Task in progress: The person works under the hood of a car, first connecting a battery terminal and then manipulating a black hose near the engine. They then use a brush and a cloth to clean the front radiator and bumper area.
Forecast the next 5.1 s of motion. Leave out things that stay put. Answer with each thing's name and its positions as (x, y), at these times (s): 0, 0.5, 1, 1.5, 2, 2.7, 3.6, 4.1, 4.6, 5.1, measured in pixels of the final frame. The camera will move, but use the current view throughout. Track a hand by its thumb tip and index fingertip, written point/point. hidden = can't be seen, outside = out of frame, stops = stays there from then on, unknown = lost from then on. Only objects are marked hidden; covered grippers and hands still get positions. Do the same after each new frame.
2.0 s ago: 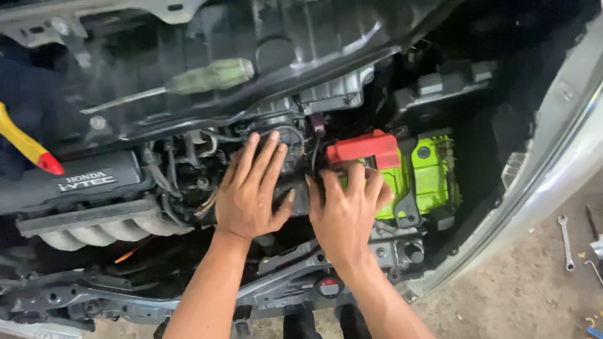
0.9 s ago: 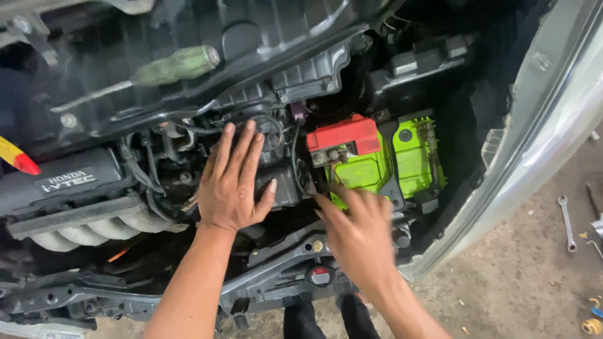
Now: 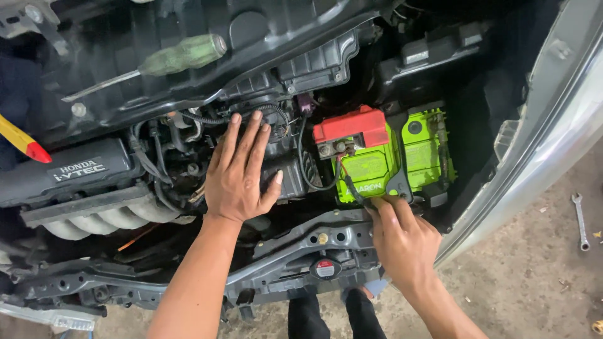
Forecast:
left hand: (280, 173)/(267, 126) (284, 172)/(271, 128) (379, 206)/(383, 178) (379, 206)/(380, 180) (378, 218)/(377, 183) (378, 221)/(378, 189) (356, 223)/(370, 196) (357, 226)/(371, 196) (354, 217)/(367, 193) (304, 268)/(289, 243)
right hand: (375, 205)/(376, 200) (377, 210)/(377, 206) (395, 214)/(386, 202) (398, 217)/(393, 212) (390, 228)/(402, 216) (440, 215)/(435, 213) (429, 190)/(449, 191) (427, 199)/(453, 201) (425, 217)/(427, 190) (380, 265)/(384, 245)

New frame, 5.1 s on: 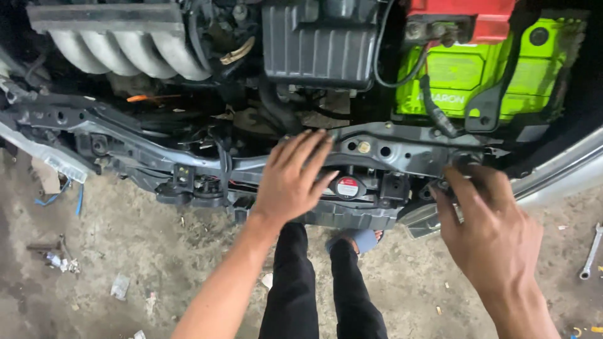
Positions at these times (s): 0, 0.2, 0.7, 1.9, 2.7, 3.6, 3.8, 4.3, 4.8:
left hand: (338, 171)/(331, 138) (326, 165)/(322, 139) (336, 206)/(338, 205) (269, 217)/(266, 215) (173, 187)/(167, 176) (169, 181)/(177, 179) stops
right hand: (433, 190)/(447, 168) (422, 179)/(439, 161) (372, 212)/(367, 196) (292, 210)/(294, 201) (228, 185)/(226, 183) (217, 185)/(220, 187) (211, 182)/(217, 188) (200, 185)/(210, 180) (199, 185)/(209, 180)

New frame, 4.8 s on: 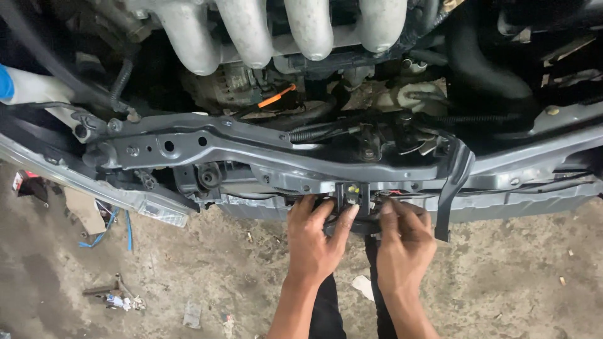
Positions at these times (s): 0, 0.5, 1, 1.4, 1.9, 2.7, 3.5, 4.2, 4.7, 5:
left hand: (355, 210)/(345, 208) (320, 200)/(327, 199) (330, 195)/(332, 196) (332, 198)/(332, 192) (309, 195)/(312, 203) (275, 190)/(272, 182) (318, 208)/(316, 200) (328, 201)/(326, 193) (329, 193)/(329, 189) (327, 196)/(332, 196)
right hand: (384, 208)/(386, 198) (374, 198)/(378, 194) (373, 210)/(378, 203) (373, 207)/(372, 204) (374, 209)/(371, 208) (377, 207)/(373, 210) (390, 197)/(386, 201) (405, 192)/(390, 192) (384, 194)/(383, 210) (386, 198)/(381, 203)

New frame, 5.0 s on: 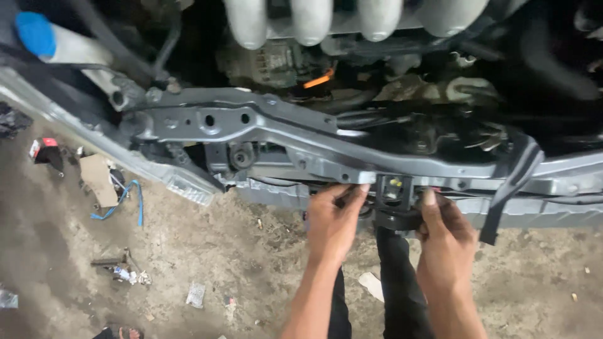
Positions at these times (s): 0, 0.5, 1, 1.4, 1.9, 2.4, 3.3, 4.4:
thin curved black hose: (171, 40) (171, 40) (171, 40) (171, 40) (171, 40) (171, 40) (166, 13) outside
left hand: (366, 188)/(369, 189) (366, 189)/(368, 189) (359, 189)/(364, 184) (364, 189)/(368, 193) (372, 189)/(371, 187) (334, 218)/(338, 212) (115, 76)/(120, 74) (109, 47)/(114, 56)
right hand: (429, 195)/(422, 200) (422, 198)/(423, 201) (427, 195)/(428, 184) (424, 197)/(425, 201) (427, 187)/(428, 199) (408, 211)/(421, 201) (164, 38)/(178, 70) (191, 10)/(203, 17)

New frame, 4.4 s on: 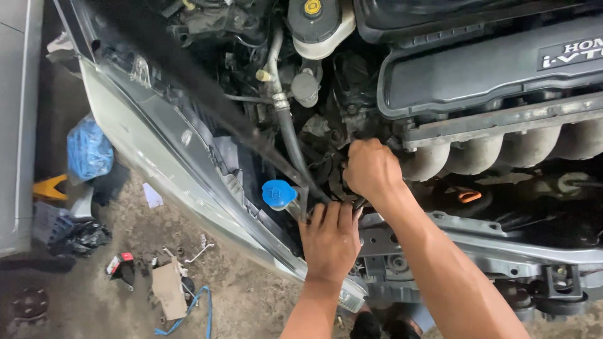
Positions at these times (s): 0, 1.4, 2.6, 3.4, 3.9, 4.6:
thin curved black hose: (347, 151) (314, 121) (315, 128) (340, 148) (348, 159) (357, 166)
right hand: (358, 163)/(363, 165) (320, 142)/(319, 138) (326, 144)/(330, 140) (348, 160)/(358, 162) (364, 179)/(364, 179) (353, 193)/(365, 201)

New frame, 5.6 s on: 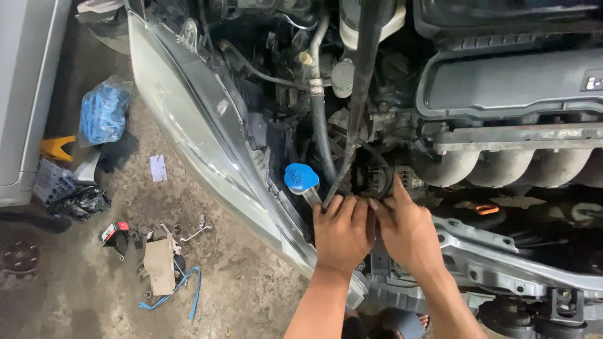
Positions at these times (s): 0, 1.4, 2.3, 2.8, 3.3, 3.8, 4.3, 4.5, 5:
left hand: (365, 208)/(366, 207) (373, 204)/(364, 207) (357, 214)/(361, 208) (319, 247)/(324, 244) (269, 84)/(279, 90) (269, 45)/(277, 60) (236, 43)/(248, 39) (246, 37)/(243, 27) (236, 59)/(234, 59)
right hand: (368, 203)/(390, 173) (384, 162)/(385, 161) (368, 195)/(385, 210) (366, 196)/(390, 210) (373, 198)/(393, 213) (370, 196)/(387, 215) (382, 183)/(397, 178) (359, 139)/(362, 133) (268, 65)/(264, 64)

